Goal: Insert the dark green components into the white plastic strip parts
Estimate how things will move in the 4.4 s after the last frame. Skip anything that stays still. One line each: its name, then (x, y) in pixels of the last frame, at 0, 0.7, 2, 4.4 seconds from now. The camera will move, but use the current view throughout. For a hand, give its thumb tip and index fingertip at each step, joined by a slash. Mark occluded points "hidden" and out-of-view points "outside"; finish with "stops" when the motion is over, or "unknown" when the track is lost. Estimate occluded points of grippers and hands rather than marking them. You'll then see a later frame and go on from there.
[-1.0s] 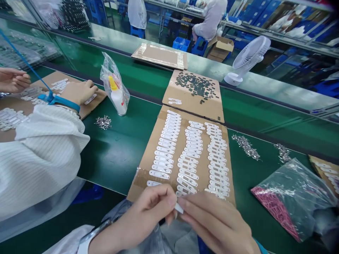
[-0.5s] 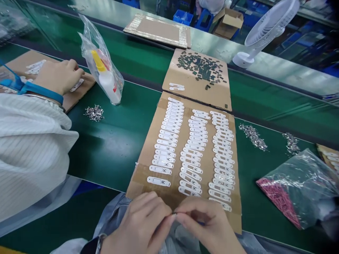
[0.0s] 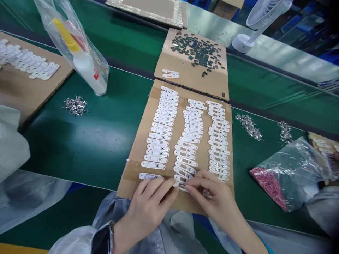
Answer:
left hand: (171, 192)/(178, 189) (169, 197)/(176, 184) (168, 199)/(175, 185) (213, 205)/(225, 184)
right hand: (189, 184)/(185, 188) (185, 182)/(184, 189) (189, 202)/(180, 187) (254, 189)/(244, 168)

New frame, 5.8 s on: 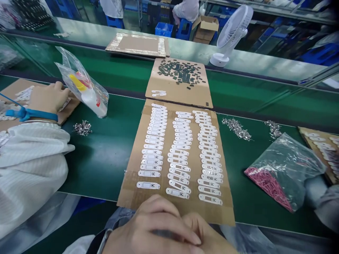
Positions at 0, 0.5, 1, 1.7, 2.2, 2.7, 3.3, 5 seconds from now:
right hand: outside/(187, 245) (183, 245)/(188, 244) (185, 184)/(183, 186) (187, 188)/(185, 186) (185, 188)/(183, 186) (186, 186)/(183, 183) (185, 192)/(180, 186) (182, 145)/(183, 140)

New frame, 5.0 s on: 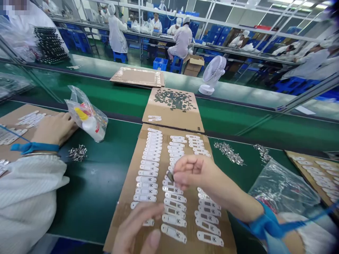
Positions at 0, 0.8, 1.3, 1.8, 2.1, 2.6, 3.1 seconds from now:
small dark green component: (170, 176) outside (174, 225) (171, 206) (169, 207) (168, 209) (168, 210)
left hand: (155, 229)/(162, 200) outside/(185, 251) outside (157, 230)/(165, 215) (162, 231)/(166, 210) (164, 233)/(167, 209) (164, 233)/(167, 209)
right hand: (173, 180)/(175, 173) (184, 245)/outside outside (177, 207)/(175, 213) (172, 204)/(170, 210) (171, 205)/(170, 209) (174, 208)/(172, 211)

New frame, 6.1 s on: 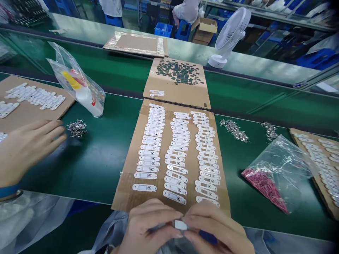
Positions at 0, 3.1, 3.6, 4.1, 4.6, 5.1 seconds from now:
small dark green component: (180, 225) (178, 170) stops
small dark green component: hidden (189, 125) (184, 189) (178, 216) (177, 167) (176, 168)
right hand: (189, 229)/(186, 225) (192, 119)/(185, 124) (195, 195)/(188, 197) unknown

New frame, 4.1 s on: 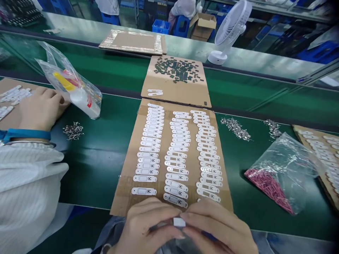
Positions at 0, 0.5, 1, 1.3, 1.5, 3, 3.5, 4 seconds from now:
small dark green component: (179, 222) (177, 169) stops
small dark green component: hidden hidden hidden hidden hidden (184, 81) (181, 84) (202, 142)
left hand: (183, 230)/(183, 213) (171, 188)/(175, 172) (172, 190)/(175, 173) (171, 191)/(175, 173) (176, 197)/(178, 174) unknown

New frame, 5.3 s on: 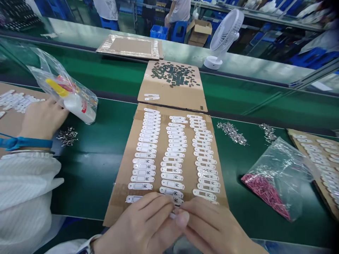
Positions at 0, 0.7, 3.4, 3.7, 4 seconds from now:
small dark green component: (174, 214) (172, 172) (173, 167) (173, 167) hidden
small dark green component: hidden hidden (177, 84) (169, 151) (172, 206)
left hand: (172, 223)/(186, 209) (170, 200)/(166, 172) unknown
right hand: (187, 223)/(176, 216) (175, 170)/(172, 168) (177, 86)/(178, 86) (169, 154)/(174, 146) (176, 229)/(180, 194)

